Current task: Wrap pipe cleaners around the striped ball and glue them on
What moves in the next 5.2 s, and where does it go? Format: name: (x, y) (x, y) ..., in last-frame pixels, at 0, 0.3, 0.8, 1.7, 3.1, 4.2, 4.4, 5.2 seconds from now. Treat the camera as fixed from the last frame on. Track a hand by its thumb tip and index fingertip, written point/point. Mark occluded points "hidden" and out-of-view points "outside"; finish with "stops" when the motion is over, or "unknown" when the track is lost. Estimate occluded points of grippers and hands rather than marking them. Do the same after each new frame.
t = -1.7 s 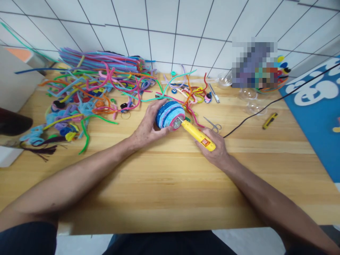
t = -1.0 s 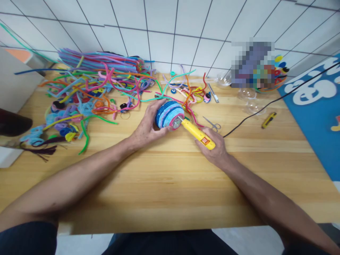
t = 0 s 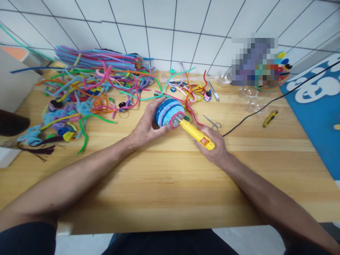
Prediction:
right hand: (193, 138)/(191, 134) (192, 140)/(191, 136) (196, 136)/(198, 136) (195, 137)/(196, 135) (196, 137)/(198, 138) (196, 137)/(197, 137) (197, 136)/(197, 135) (195, 138)/(194, 137)

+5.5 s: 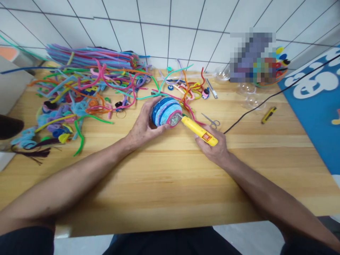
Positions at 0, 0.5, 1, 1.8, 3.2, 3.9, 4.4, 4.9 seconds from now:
right hand: (195, 135)/(197, 136) (192, 137)/(194, 136) (195, 136)/(198, 137) (194, 135)/(195, 133) (192, 134)/(193, 132) (192, 135)/(193, 134) (193, 133)/(194, 131) (194, 132)/(193, 128)

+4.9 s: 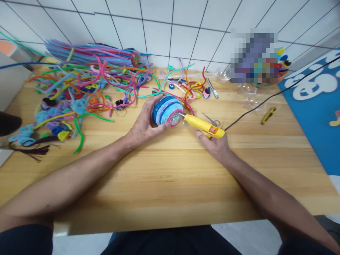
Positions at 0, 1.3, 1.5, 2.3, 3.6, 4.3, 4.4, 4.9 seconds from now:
yellow hot glue gun: (204, 127) (203, 127) (202, 127) (198, 131) (197, 133) (203, 128) stops
right hand: (195, 132)/(193, 128) (192, 133)/(191, 131) (191, 133)/(191, 132) (190, 136)/(193, 137) (190, 137)/(192, 137) (194, 133)/(195, 133) stops

